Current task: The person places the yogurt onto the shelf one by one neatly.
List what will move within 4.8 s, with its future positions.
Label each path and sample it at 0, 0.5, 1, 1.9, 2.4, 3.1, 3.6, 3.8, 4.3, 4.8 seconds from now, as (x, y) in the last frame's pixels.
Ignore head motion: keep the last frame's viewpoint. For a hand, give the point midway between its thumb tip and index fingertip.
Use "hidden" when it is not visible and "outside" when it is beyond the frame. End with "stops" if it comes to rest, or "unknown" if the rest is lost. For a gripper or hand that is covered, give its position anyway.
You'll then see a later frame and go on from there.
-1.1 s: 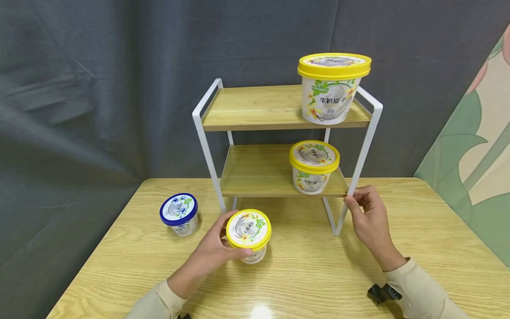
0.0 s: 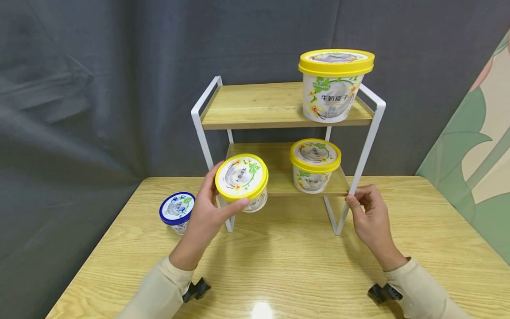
yogurt cup with yellow lid: (243, 183) (254, 180) (256, 173) (254, 169) stops
left hand: (241, 180) (251, 172) (253, 164) (249, 159) (247, 160) (243, 181) (231, 203) (217, 200) (199, 197) (191, 198)

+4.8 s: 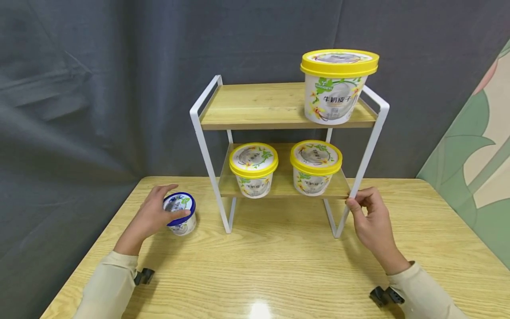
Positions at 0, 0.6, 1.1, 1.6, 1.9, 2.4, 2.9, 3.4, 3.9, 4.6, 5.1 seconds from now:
yogurt cup with blue lid: (179, 214) (183, 216) (195, 227) (214, 241) (227, 245) (245, 244) (255, 243) (257, 241) stops
left hand: (189, 199) (190, 207) (204, 221) (225, 238) (236, 241) (255, 241) (257, 244) (255, 237) (258, 235) stops

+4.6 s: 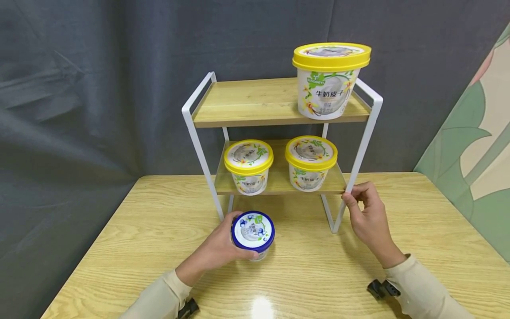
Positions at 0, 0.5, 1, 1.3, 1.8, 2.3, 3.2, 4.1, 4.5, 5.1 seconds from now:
yogurt cup with blue lid: (253, 236) (254, 234) (244, 221) (229, 197) (211, 138) (210, 100) (236, 89) (245, 86) stops
left hand: (255, 232) (256, 231) (242, 216) (227, 191) (203, 131) (199, 93) (230, 69) (230, 60) (196, 79) (208, 183)

